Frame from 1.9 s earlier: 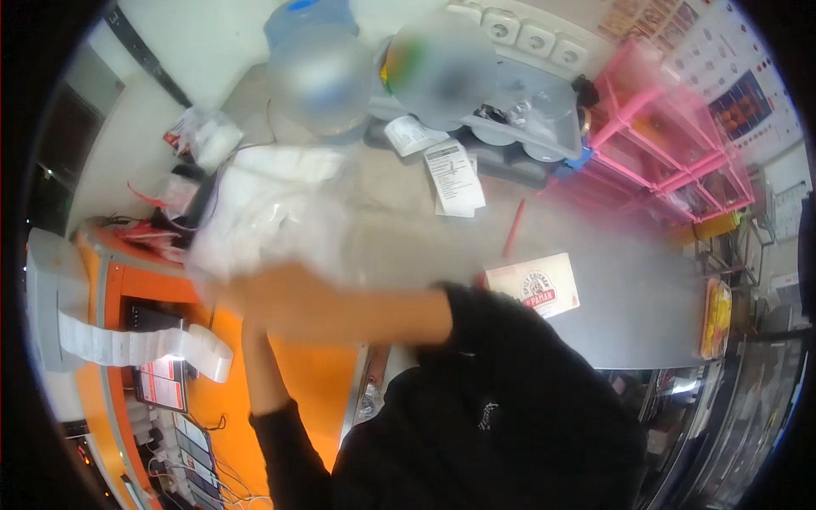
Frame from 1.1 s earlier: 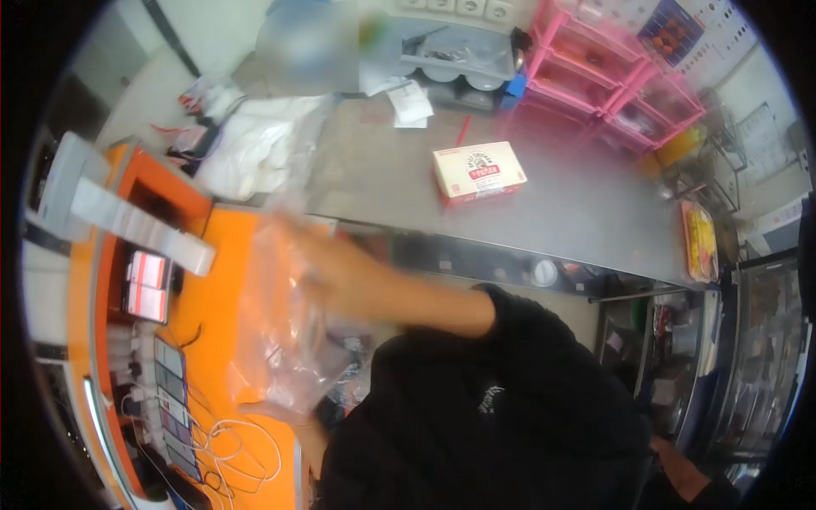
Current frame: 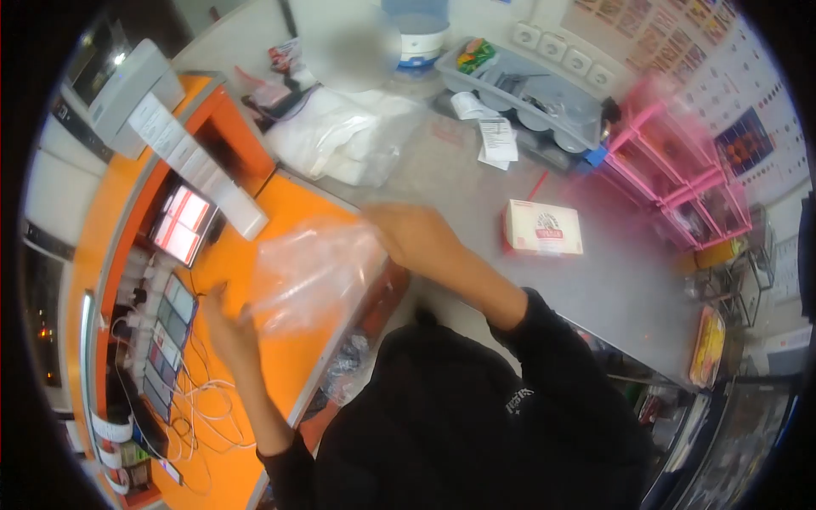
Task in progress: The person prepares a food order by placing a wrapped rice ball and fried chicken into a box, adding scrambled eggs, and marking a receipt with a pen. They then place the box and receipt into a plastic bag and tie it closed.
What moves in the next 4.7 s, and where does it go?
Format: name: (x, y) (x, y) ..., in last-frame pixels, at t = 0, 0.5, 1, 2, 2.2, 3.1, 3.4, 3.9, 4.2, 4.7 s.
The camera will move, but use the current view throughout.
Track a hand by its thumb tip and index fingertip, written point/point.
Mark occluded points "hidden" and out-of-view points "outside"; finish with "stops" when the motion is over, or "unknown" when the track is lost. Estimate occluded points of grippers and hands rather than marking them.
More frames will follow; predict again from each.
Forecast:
clear plastic bag: (312, 274) (327, 225) (355, 188) (311, 280) (309, 342) (280, 356) (272, 366) (315, 339) (321, 330) (290, 301)
left hand: (248, 304)/(241, 288) (277, 211)/(268, 196) (298, 206)/(298, 202) (289, 260)/(276, 247) (306, 397)/(280, 365) (248, 367)/(240, 361) (232, 363)/(217, 352) (275, 384)/(257, 372) (312, 352)/(304, 334) (269, 323)/(256, 305)
right hand: (371, 237)/(369, 231) (371, 186)/(373, 179) (398, 134)/(386, 129) (298, 264)/(282, 245) (307, 281)/(293, 265) (268, 297)/(265, 307) (249, 329)/(241, 330) (301, 323)/(299, 316) (302, 322)/(294, 316) (326, 294)/(318, 271)

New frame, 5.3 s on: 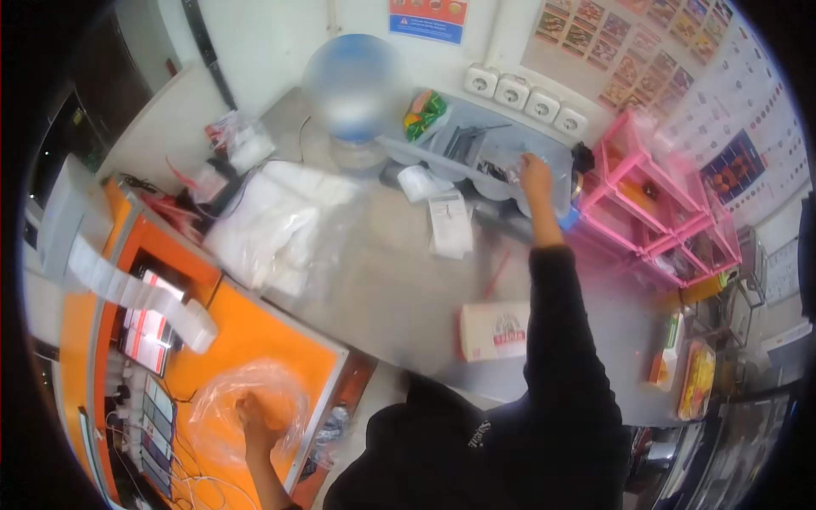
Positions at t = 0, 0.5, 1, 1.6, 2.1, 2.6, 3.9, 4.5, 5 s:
clear plastic bag: (249, 408) (252, 396) (264, 369) (264, 368) (268, 370) (263, 378) (199, 412) (197, 421) (189, 422)
cream and red food box: (495, 330) (495, 330) (495, 330) (450, 335) (249, 442) (257, 386) (228, 422) (232, 414) (232, 414)
white printed order receipt: (421, 182) (421, 182) (421, 182) (421, 182) (421, 182) (421, 182) (421, 182) (425, 178) (392, 295)
small clear plastic packet: (516, 172) (492, 117) hidden hidden hidden hidden hidden hidden hidden
left hand: (284, 427)/(247, 394) (287, 415)/(261, 388) (268, 400)/(254, 382) (245, 418)/(220, 406) (223, 440)/(217, 433) (213, 466)/(203, 464) (126, 471)/(127, 457) (245, 392)/(250, 392) (333, 286)/(317, 261)
right hand: (513, 165)/(512, 160) (481, 142)/(486, 147) (288, 406)/(276, 398) (470, 364)/(430, 324) (266, 456)/(216, 462) (279, 419)/(247, 388) (251, 431)/(231, 427) (401, 189)/(413, 174) (380, 232)/(375, 215)

